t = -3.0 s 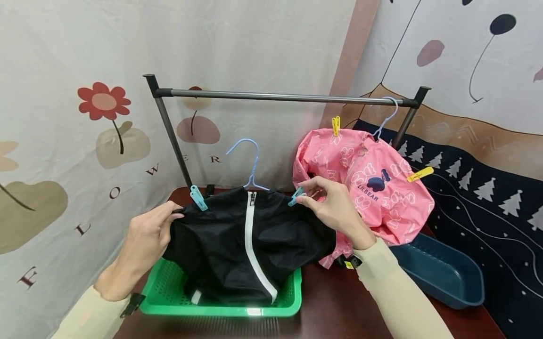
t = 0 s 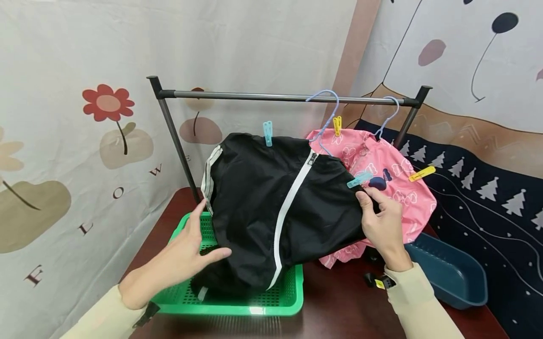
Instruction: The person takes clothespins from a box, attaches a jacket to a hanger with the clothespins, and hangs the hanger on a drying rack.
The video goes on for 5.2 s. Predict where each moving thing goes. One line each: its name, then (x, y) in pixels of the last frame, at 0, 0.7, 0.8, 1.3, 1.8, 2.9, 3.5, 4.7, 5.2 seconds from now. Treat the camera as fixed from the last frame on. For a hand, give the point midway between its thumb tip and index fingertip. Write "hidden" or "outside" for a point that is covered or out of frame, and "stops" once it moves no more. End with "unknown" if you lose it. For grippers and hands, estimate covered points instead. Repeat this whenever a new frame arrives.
black jacket on blue hanger: (284, 207) (287, 209) (287, 211) (285, 218) (284, 226) (287, 223) (294, 214) (321, 196) (327, 191)
light blue clothespin: (360, 180) (363, 186) (362, 187) (360, 194) (355, 199) (361, 201) (364, 199) (385, 192) (391, 191)
left hand: (207, 224) (249, 256) (250, 259) (249, 273) (247, 279) (240, 252) (241, 229) (276, 189) (289, 181)
right hand: (350, 194) (354, 199) (353, 200) (351, 207) (347, 212) (351, 216) (355, 214) (375, 205) (382, 204)

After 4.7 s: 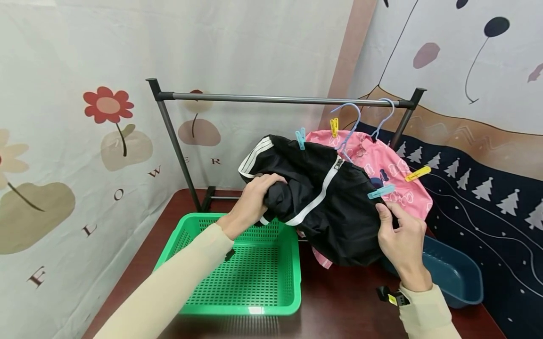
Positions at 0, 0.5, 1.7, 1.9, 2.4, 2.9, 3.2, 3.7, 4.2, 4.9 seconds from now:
black jacket on blue hanger: (318, 196) (325, 191) (330, 193) (329, 193) (329, 194) (328, 196) (328, 197) (328, 199) stops
light blue clothespin: (381, 192) (387, 191) (394, 189) (393, 188) (392, 188) (393, 189) (393, 190) (392, 191) stops
left hand: (274, 190) (287, 182) (292, 215) (298, 217) (308, 249) (299, 233) (280, 216) (235, 182) (168, 145) (166, 140)
right hand: (372, 204) (378, 203) (385, 199) (385, 201) (383, 199) (383, 201) (383, 201) (383, 203) (382, 205) (380, 206)

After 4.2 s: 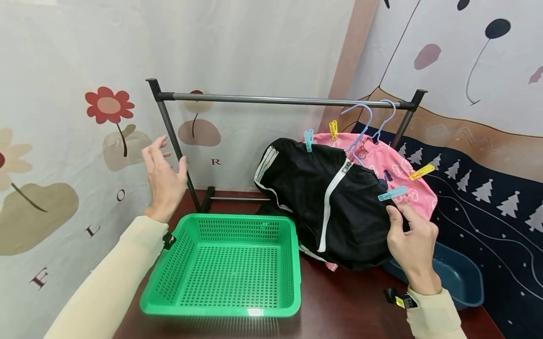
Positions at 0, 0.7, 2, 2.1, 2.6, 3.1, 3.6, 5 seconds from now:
black jacket on blue hanger: (328, 202) (327, 202) (315, 191) (315, 191) (313, 195) (312, 198) stops
light blue clothespin: (392, 194) (391, 195) (366, 165) (364, 165) (361, 166) (357, 170) stops
right hand: (382, 206) (381, 208) (358, 178) (357, 178) (354, 179) (351, 184) (352, 183) unknown

